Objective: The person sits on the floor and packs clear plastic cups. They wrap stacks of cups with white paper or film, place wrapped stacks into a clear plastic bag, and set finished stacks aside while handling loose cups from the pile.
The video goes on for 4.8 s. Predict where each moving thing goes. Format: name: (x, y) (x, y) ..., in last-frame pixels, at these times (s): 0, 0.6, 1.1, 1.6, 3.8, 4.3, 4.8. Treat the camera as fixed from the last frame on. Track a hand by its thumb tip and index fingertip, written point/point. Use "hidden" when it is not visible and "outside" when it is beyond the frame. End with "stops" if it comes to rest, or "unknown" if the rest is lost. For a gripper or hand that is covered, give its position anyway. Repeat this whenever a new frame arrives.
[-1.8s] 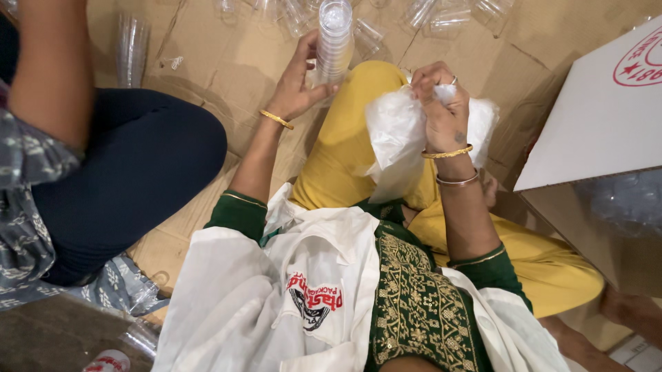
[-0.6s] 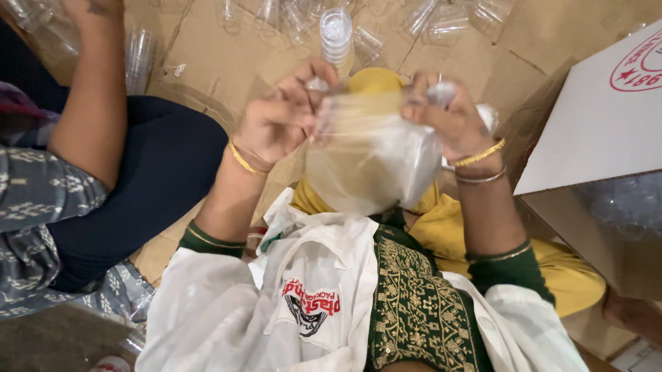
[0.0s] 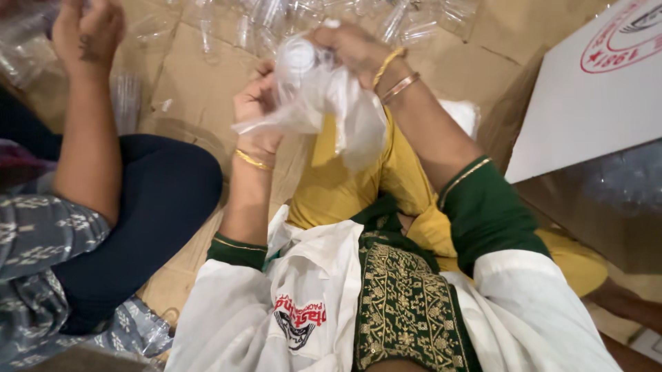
stack of clear plastic cups: (297, 68) (285, 77) (315, 71) (319, 130) hidden hidden hidden
clear plastic sleeve bag: (290, 95) (279, 65) (313, 53) (242, 87) hidden hidden hidden
crumpled bunch of white plastic bags: (357, 116) (369, 123) (377, 152) (383, 204) hidden hidden (532, 292)
left hand: (269, 82)/(269, 71) (232, 81)/(234, 67) (313, 106)/(297, 67) (379, 147)/(379, 117) (421, 140)/(425, 134) (426, 145)/(430, 139) (420, 146)/(422, 140)
right hand: (313, 35)/(314, 51) (312, 75)/(313, 74) (351, 102)/(348, 94) (379, 140)/(355, 154) unknown

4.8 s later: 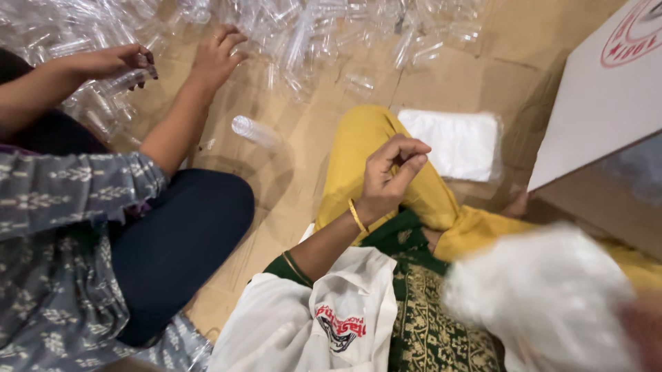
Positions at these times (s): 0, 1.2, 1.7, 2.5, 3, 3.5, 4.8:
crumpled bunch of white plastic bags: (538, 295) (495, 196) (484, 189) (503, 196) stops
stack of clear plastic cups: hidden hidden hidden (386, 60) (384, 116) (377, 120) (384, 146)
left hand: (421, 157)/(423, 152) (406, 150)/(407, 143) (296, 48)/(284, 37) (387, 112)/(373, 80) (381, 124)/(356, 81) (355, 118)/(327, 79) (384, 163)/(388, 111)
right hand: (585, 306)/(611, 288) (506, 193)/(510, 187) (472, 195)/(474, 175) (425, 149)/(448, 105) (400, 159)/(420, 123) (409, 168)/(424, 137) (412, 186)/(434, 149)

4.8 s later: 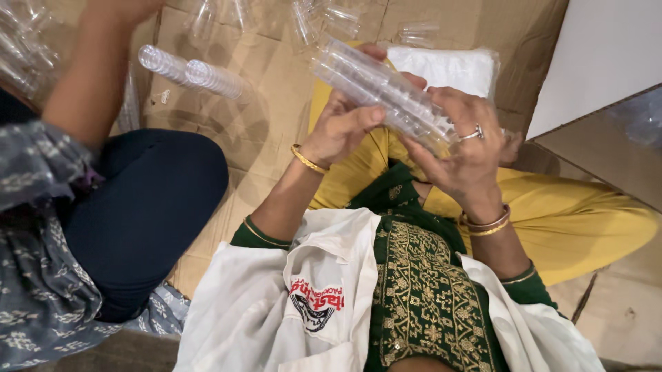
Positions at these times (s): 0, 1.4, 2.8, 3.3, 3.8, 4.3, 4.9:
stack of clear plastic cups: (385, 95) (345, 101) (218, 118) stops
stack of clear plastic cups: hidden hidden (347, 16) (388, 10) (460, 104) (476, 87) (469, 85)
left hand: (378, 114)/(380, 48) (398, 137)/(394, 98) (326, 12)/outside (320, 27)/outside (440, 31)/outside outside (472, 29)/(472, 10)
right hand: (407, 137)/(435, 96) (447, 97)/(423, 96) (360, 25)/outside (392, 27)/outside (462, 113)/(461, 97) (501, 92)/(464, 84) (486, 89)/(463, 80)

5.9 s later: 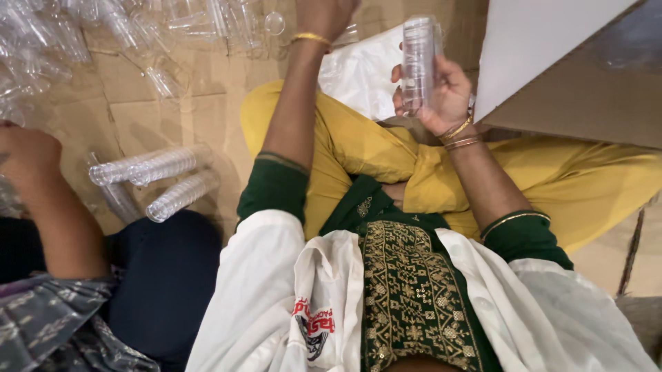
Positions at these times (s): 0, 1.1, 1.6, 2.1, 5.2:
stack of clear plastic cups: (418, 68) (451, 54) (458, 66) (462, 64) (429, 76)
short stack of clear plastic cups: hidden (412, 37) (410, 42) (405, 47) (392, 54)
right hand: (448, 55)/(402, 53) (478, 43)/(434, 40) (487, 55)/(443, 47) (491, 52)/(446, 48) (451, 66)/(411, 63)

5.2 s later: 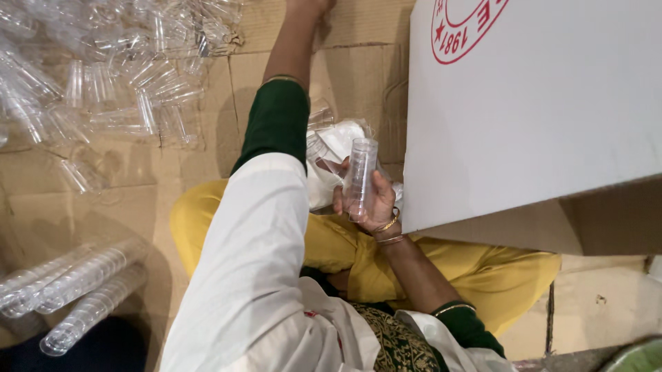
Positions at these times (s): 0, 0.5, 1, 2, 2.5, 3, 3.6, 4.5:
stack of clear plastic cups: (361, 178) (360, 177) (371, 172) (378, 178) (371, 174) (373, 170) (371, 173) (373, 177)
short stack of clear plastic cups: (326, 157) (326, 156) (332, 140) (328, 147) (329, 143) (339, 139) (337, 144) (323, 150)
right hand: (379, 172)/(344, 164) (378, 169)/(344, 161) (393, 163)/(357, 153) (403, 171)/(364, 161) (395, 163)/(355, 152) (395, 160)/(359, 152) (394, 163)/(356, 153) (397, 167)/(357, 156)

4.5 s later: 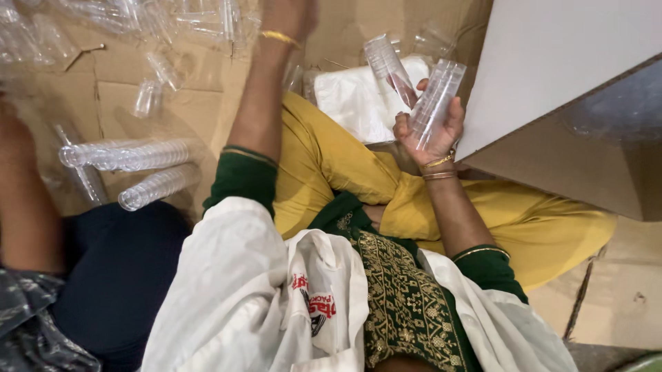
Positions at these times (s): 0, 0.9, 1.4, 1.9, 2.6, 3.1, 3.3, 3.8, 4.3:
crumpled bunch of white plastic bags: hidden hidden hidden hidden (426, 160) (426, 160) (426, 160) (426, 160) (436, 151)
stack of clear plastic cups: (437, 103) (442, 112) (424, 125) (376, 159) (199, 178) (162, 134) (158, 135) (166, 138) (166, 138)
short stack of clear plastic cups: (390, 72) (391, 70) (369, 89) (309, 80) hidden hidden hidden hidden hidden
left hand: (313, 2)/(309, 5) (286, 17)/outside (353, 98)/(360, 56) (318, 100)/(322, 80) (297, 131)/(287, 108) (222, 105)/(177, 102) (223, 106)/(175, 107) (231, 132)/(205, 122) (256, 129)/(218, 112)
right hand: (462, 98)/(422, 85) (463, 96)/(423, 80) (451, 100)/(412, 96) (422, 120)/(383, 108) (354, 134)/(352, 93) (326, 171)/(325, 155) (323, 189)/(317, 163) (370, 206)/(362, 186) (438, 140)/(462, 109)

